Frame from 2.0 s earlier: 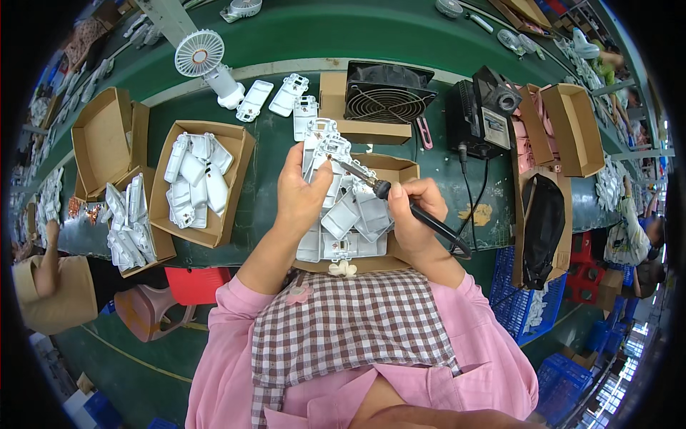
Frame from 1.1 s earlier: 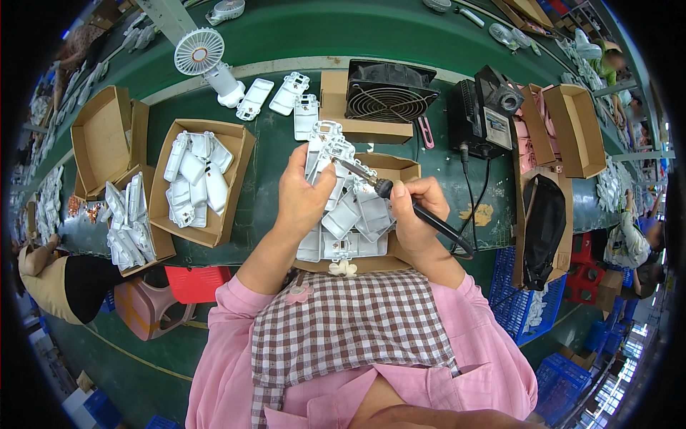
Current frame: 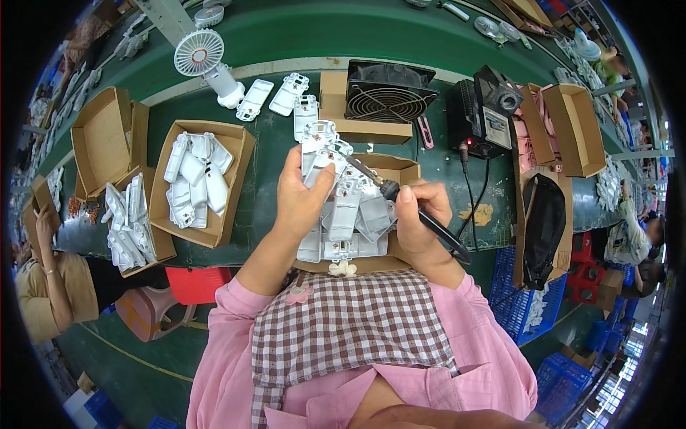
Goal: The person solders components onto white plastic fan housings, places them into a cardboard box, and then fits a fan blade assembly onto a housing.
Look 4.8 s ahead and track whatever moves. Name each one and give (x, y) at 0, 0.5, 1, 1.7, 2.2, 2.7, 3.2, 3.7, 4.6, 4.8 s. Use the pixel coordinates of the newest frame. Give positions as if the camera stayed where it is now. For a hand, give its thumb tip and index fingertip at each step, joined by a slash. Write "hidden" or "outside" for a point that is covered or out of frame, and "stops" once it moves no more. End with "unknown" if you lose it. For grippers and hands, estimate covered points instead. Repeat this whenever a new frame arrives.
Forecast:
bunch of white plastic fan housings: (320, 153) (320, 153) (321, 153) (325, 155) (334, 167) (332, 183) (332, 181) (331, 182) (327, 177) (326, 177)
left hand: (335, 170)/(324, 150) (329, 165)/(323, 151) (328, 165)/(323, 152) (332, 169)/(324, 155) (336, 173)/(332, 155) (335, 176)/(350, 159) (328, 169)/(341, 166) (326, 169)/(341, 165) (323, 167)/(332, 157) (324, 166)/(331, 157)
right hand: (399, 192)/(408, 196) (386, 190)/(396, 194) (389, 188)/(398, 195) (388, 187)/(397, 193) (412, 193)/(419, 195) (415, 198)/(421, 198) (404, 198)/(413, 200) (389, 195)/(399, 199) stops

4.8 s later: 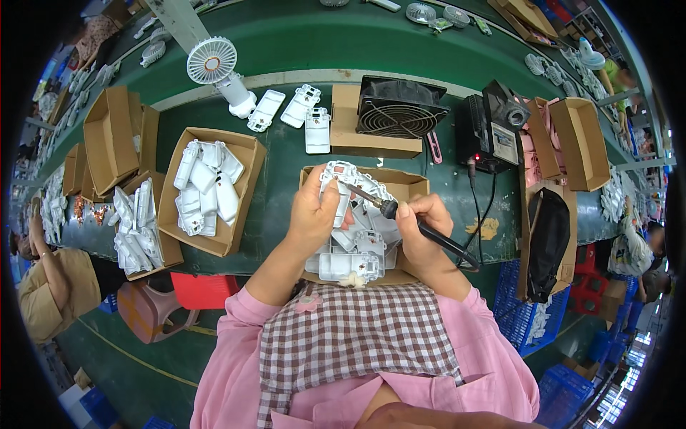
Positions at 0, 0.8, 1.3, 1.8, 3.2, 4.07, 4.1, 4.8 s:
black soldering iron: (406, 219) (420, 217) (444, 222) (513, 248) (460, 211) (487, 222) (475, 222) (390, 229)
bunch of white plastic fan housings: (337, 191) (332, 197) (316, 204) hidden hidden hidden hidden hidden
cardboard box of white housings: (363, 226) (363, 226) (358, 232) (323, 85) (231, 38) stops
shallow brown cardboard box: (111, 139) (111, 139) (111, 139) (111, 139) (106, 138) (345, 237) (347, 239) (349, 232)
left hand: (335, 180)/(342, 171) (329, 198)/(321, 168) (296, 243)/(289, 241) (198, 135)/(207, 148) (131, 146)/(119, 150) (312, 292)/(315, 281) (313, 292)/(316, 281) (222, 181)/(204, 160)
right hand: (398, 207)/(407, 212) (421, 205)/(426, 211) (453, 211)/(453, 220) (531, 250)/(519, 253) (476, 202)/(471, 217) (497, 227)/(494, 225) (482, 222)/(484, 221) (379, 224)/(391, 223)

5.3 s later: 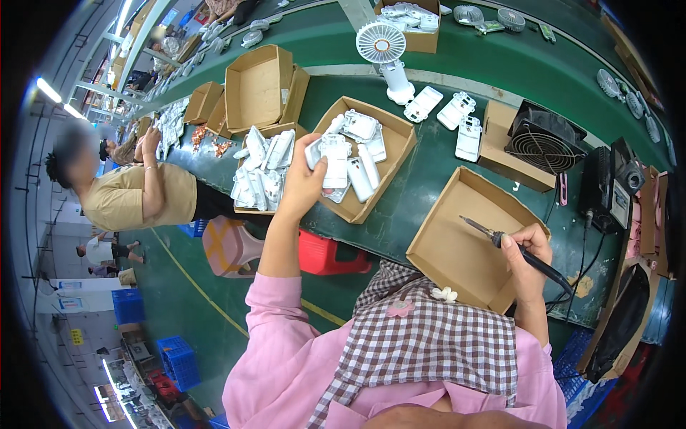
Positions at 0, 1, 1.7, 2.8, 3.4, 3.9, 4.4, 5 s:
black soldering iron: (513, 247) (510, 248) (510, 248) (516, 248) (518, 249) (519, 242) (533, 227) (531, 225)
bunch of white plastic fan housings: (330, 160) (339, 158) (340, 148) (330, 139) (364, 176) (365, 181) (338, 172) (376, 198)
left hand: (326, 162)/(321, 138) (343, 167)/(330, 146) (342, 168)/(326, 147) (337, 146)/(329, 138) (362, 183)/(351, 168) (363, 203)/(359, 166) (339, 178)/(349, 157) (388, 215)/(390, 186)
right hand: (504, 239)/(514, 242) (501, 240)/(511, 243) (501, 241)/(511, 242) (510, 240)/(519, 243) (515, 240)/(522, 245) (516, 231)/(524, 239) (534, 218)/(534, 221) (533, 230)/(537, 222)

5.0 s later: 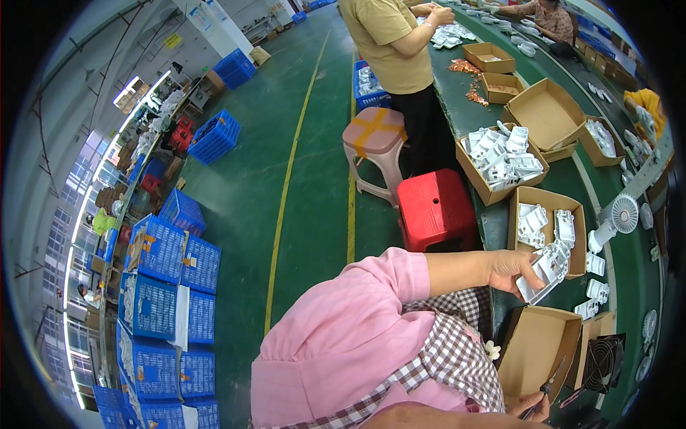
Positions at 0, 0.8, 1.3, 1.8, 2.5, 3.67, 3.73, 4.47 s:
black soldering iron: (543, 393) hidden hidden hidden (541, 421) (548, 404) stops
bunch of white plastic fan housings: (544, 270) (514, 286) (525, 303) (543, 317) (566, 316) (574, 336) stops
left hand: (541, 286)/(552, 275) (508, 306)/(523, 286) (520, 323)/(536, 302) (534, 338)/(548, 319) (558, 337)/(576, 311) (565, 355)/(583, 329) stops
right hand: (541, 396)/(546, 396) (554, 357)/(555, 357) (554, 353)/(557, 352) (552, 353)/(557, 352) (546, 420)/(546, 423) (557, 397)/(549, 405) stops

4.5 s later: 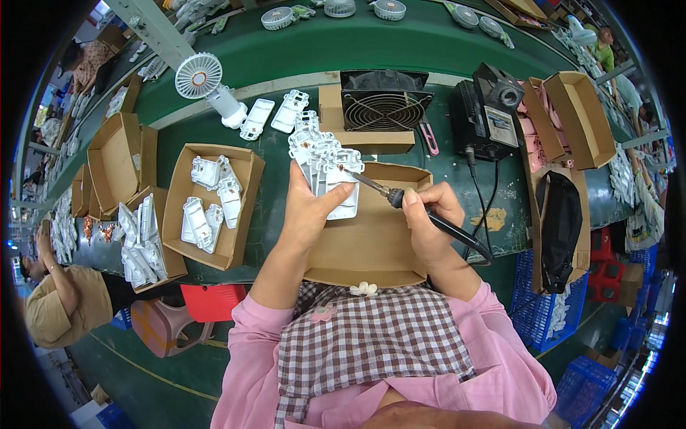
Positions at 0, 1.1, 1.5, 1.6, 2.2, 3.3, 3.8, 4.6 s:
left hand: (350, 184)/(321, 149) (353, 185)/(323, 153) (353, 185)/(321, 151) (342, 182)/(317, 149) (334, 179)/(315, 151) (339, 184)/(322, 155) (340, 184)/(321, 154) (334, 175)/(325, 155)
right hand: (407, 194)/(416, 204) (403, 194)/(413, 203) (423, 200)/(430, 204) (423, 202)/(429, 204) (399, 199)/(409, 206) unknown

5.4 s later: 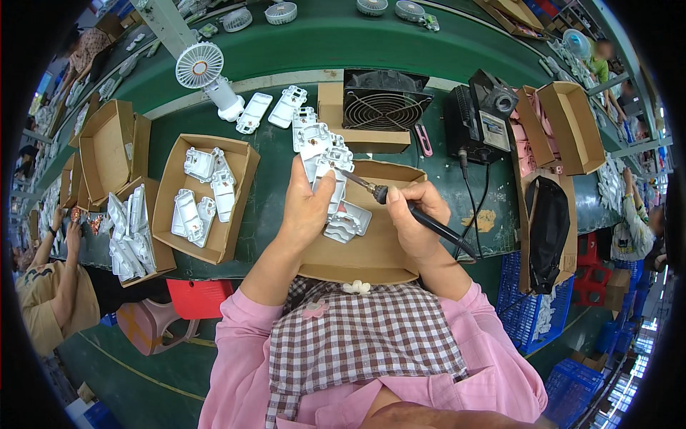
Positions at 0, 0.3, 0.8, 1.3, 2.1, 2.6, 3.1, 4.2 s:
black soldering iron: (399, 205) (403, 204) (401, 204) (416, 208) (406, 202) (406, 202) (407, 202) (418, 207)
bunch of white plastic fan housings: (325, 161) (328, 163) (329, 163) (327, 160) (339, 173) (339, 173) (343, 177) (338, 181)
left hand: (331, 173)/(323, 153) (332, 175)/(324, 153) (334, 177)/(327, 156) (336, 170)/(333, 152) (342, 177)/(335, 171) (341, 178)/(334, 172) (344, 181)/(338, 172) (344, 180)/(340, 165)
right hand: (390, 192)/(398, 200) (395, 192)/(402, 199) (390, 194)/(399, 198) (413, 196)/(419, 203) (398, 191)/(405, 197) (398, 194)/(405, 198) (397, 193)/(406, 198) (416, 197)/(421, 202)

